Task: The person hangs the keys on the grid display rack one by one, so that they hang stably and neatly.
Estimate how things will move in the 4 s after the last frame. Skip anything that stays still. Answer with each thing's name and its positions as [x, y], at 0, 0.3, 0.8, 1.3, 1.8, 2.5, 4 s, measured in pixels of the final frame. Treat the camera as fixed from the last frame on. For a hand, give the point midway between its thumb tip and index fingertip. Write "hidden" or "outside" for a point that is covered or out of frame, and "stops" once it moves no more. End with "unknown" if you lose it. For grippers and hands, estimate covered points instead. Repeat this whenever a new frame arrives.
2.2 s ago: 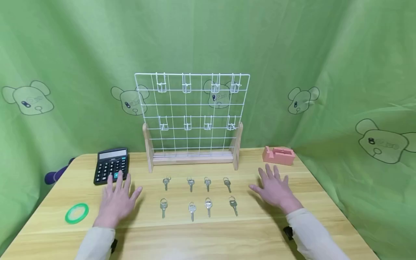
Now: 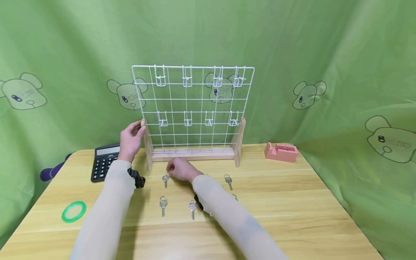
silver key with ring: [166, 180] [166, 180] [165, 182] [165, 172] [165, 164] [166, 146] [160, 97]
right hand: [180, 172] [179, 173] [176, 174] [176, 166] [177, 157] [177, 139] [173, 92]

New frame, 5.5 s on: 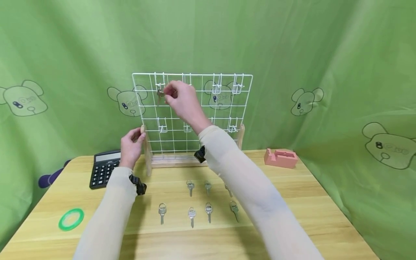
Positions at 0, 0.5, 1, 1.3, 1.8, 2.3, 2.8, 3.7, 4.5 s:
silver key with ring: [190, 187] [190, 187] [190, 187] [190, 187] [190, 187] [190, 187] [190, 186] [191, 185] [190, 176]
right hand: [176, 96] [191, 124] [202, 151] [206, 160] [203, 174] [200, 179] [198, 180] [199, 178] [200, 171]

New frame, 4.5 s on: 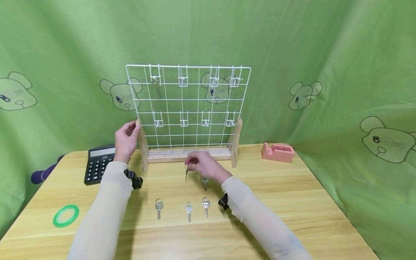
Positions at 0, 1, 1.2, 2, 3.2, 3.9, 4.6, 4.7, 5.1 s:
silver key with ring: [187, 172] [185, 160] [186, 157] [187, 146] [186, 117] [183, 95] [183, 90] [183, 91] [183, 87]
right hand: [197, 166] [196, 154] [196, 151] [198, 141] [199, 108] [197, 88] [197, 82] [198, 82] [203, 96]

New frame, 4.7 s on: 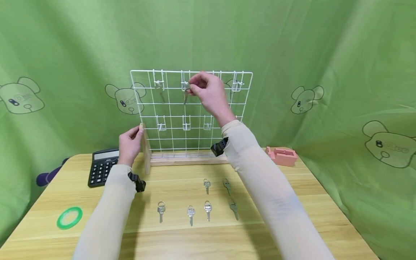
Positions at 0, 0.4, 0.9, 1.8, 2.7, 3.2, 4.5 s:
silver key with ring: [207, 186] [207, 186] [207, 186] [207, 186] [207, 185] [206, 186] [212, 165]
right hand: [200, 86] [205, 100] [214, 140] [218, 176] [216, 180] [218, 178] [222, 159]

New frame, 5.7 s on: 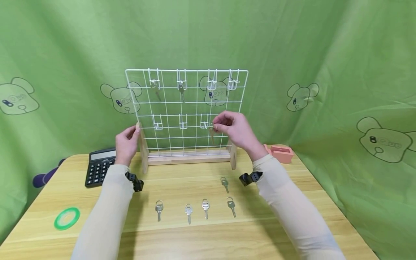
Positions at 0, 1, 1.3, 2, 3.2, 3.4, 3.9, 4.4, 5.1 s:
silver key with ring: [213, 133] [215, 102] [216, 96] [213, 94] stops
right hand: [224, 125] [228, 93] [229, 85] [227, 86] [233, 130] [234, 140] [235, 159] [236, 172] [232, 179]

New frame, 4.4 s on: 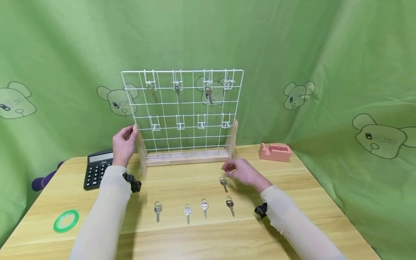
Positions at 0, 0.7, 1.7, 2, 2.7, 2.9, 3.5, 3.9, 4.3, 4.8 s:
silver key with ring: [224, 183] [224, 183] [223, 181] [223, 178] [225, 167] [226, 164] [228, 151] [230, 141] [232, 130] [235, 116]
right hand: [234, 171] [230, 178] [232, 175] [233, 173] [236, 161] [236, 159] [239, 144] [240, 133] [241, 122] [243, 107]

